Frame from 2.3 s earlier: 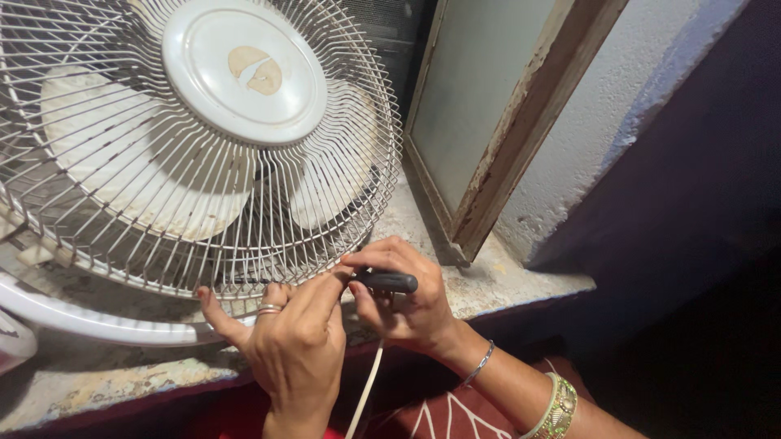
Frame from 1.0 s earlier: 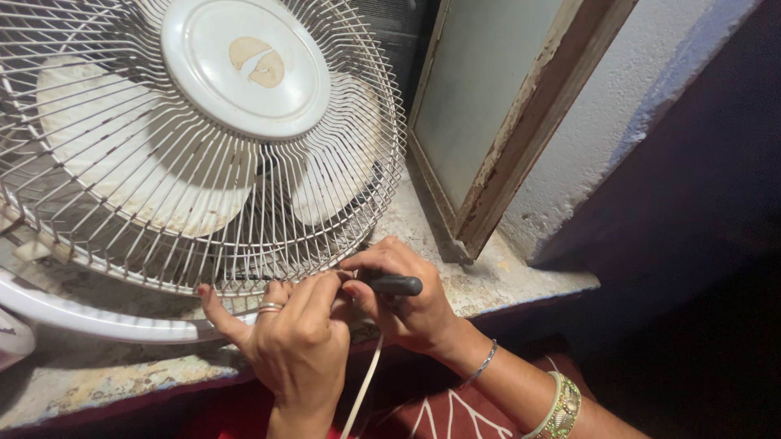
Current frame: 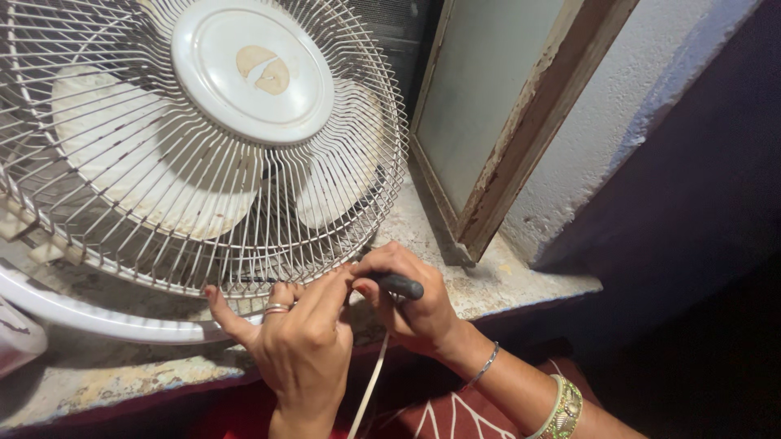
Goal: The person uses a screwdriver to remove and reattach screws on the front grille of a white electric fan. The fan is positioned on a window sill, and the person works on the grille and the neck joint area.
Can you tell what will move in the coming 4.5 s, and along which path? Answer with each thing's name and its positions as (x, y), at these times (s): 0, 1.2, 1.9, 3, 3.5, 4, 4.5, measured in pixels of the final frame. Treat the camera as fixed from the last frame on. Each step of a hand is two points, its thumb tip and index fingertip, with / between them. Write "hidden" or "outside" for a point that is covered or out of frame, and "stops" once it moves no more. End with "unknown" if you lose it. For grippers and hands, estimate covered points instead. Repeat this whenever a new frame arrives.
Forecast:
black-handled screwdriver: (390, 284) (362, 262) (360, 256) (306, 236) (313, 238) (312, 240) (322, 240)
left hand: (319, 293)/(343, 276) (335, 293)/(332, 274) (337, 299)/(331, 274) (332, 286)/(317, 293) (333, 288)/(318, 295) (332, 288)/(318, 296) (339, 291)/(325, 294)
right hand: (355, 285)/(359, 268) (378, 306)/(358, 288) (407, 275)/(378, 267) (419, 264)/(396, 254) (422, 252)/(417, 246) (416, 253)/(413, 250) (417, 256)/(412, 248)

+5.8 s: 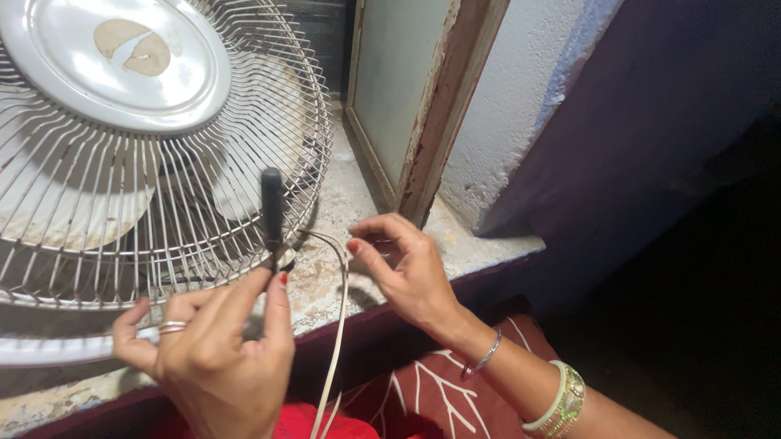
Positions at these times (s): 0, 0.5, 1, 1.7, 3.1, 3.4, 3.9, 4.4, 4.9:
white electric table fan: (134, 144) (134, 144) (134, 144) (134, 144) (20, 116) (16, 113) outside outside outside
black-handled screwdriver: (273, 232) (323, 233) (329, 208) (319, 215) (314, 215) (307, 209) (300, 161) (268, 74) (232, 54)
left hand: (278, 282)/(268, 278) (304, 287)/(293, 276) (146, 288)/(91, 253) (201, 311)/(16, 208) (191, 265)/(172, 190) (191, 270)/(175, 198) (129, 276)/(106, 113) (76, 226)/outside (62, 197)/(12, 125)
right hand: (354, 248)/(354, 236) (312, 257)/(296, 256) (321, 227)/(303, 230) (312, 225)/(299, 234) (306, 225)/(286, 236) (300, 222)/(276, 237) (298, 182)/(270, 198) (259, 97)/(226, 115) (225, 87)/(187, 108)

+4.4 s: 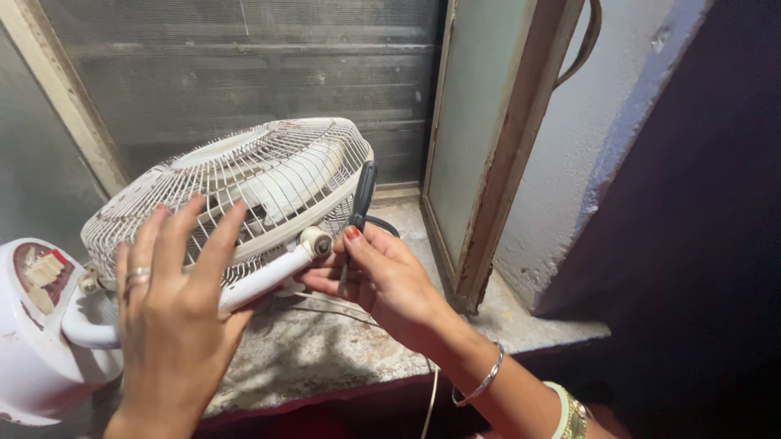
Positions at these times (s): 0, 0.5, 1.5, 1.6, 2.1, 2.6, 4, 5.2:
white electric table fan: (214, 229) (192, 205) (170, 158) (167, 156) (127, 163) (135, 164) (117, 153) (69, 98)
black-handled screwdriver: (358, 216) (339, 208) (307, 103) (298, 82) (262, 53) (249, 60) (229, 73) (212, 31)
left hand: (254, 304)/(236, 217) (249, 287)/(237, 254) (142, 108)/(113, 84) (126, 81)/(97, 65) (81, 24)/(75, 2) (130, 31)/outside outside outside
right hand: (351, 230)/(332, 240) (333, 230)/(312, 237) (292, 120)/(256, 127) (284, 103)/(250, 112) (224, 62)/(250, 29) (221, 55)/(227, 45) (184, 67)/(176, 32) (230, 14)/(202, 16)

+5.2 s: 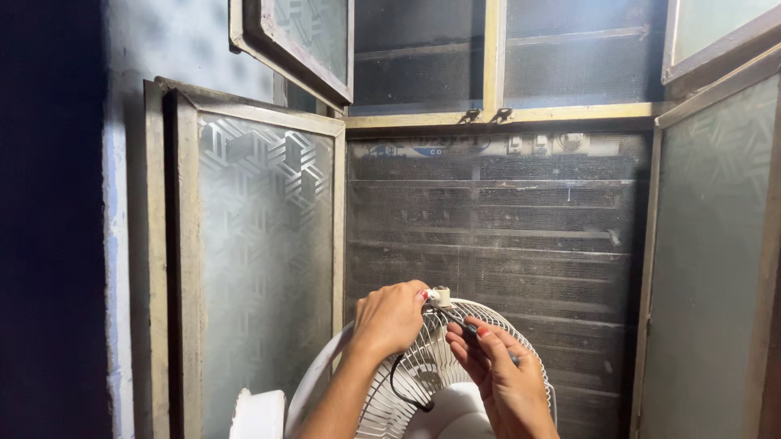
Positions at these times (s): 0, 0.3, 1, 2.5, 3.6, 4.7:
white electric table fan: (415, 384) (420, 384) (422, 391) (419, 422) (410, 403) (416, 401)
black-handled screwdriver: (473, 334) (473, 333) (474, 343) (456, 328) (451, 317) (463, 322)
left hand: (420, 291)/(426, 291) (421, 291)/(425, 291) (420, 297)/(420, 296) (419, 302)/(421, 302) (426, 296)/(427, 297) (443, 310)/(449, 291)
right hand: (489, 329)/(467, 322) (485, 330)/(465, 321) (465, 347)/(459, 324) (448, 332)/(444, 332) (462, 327)/(459, 321) (466, 330)/(459, 314)

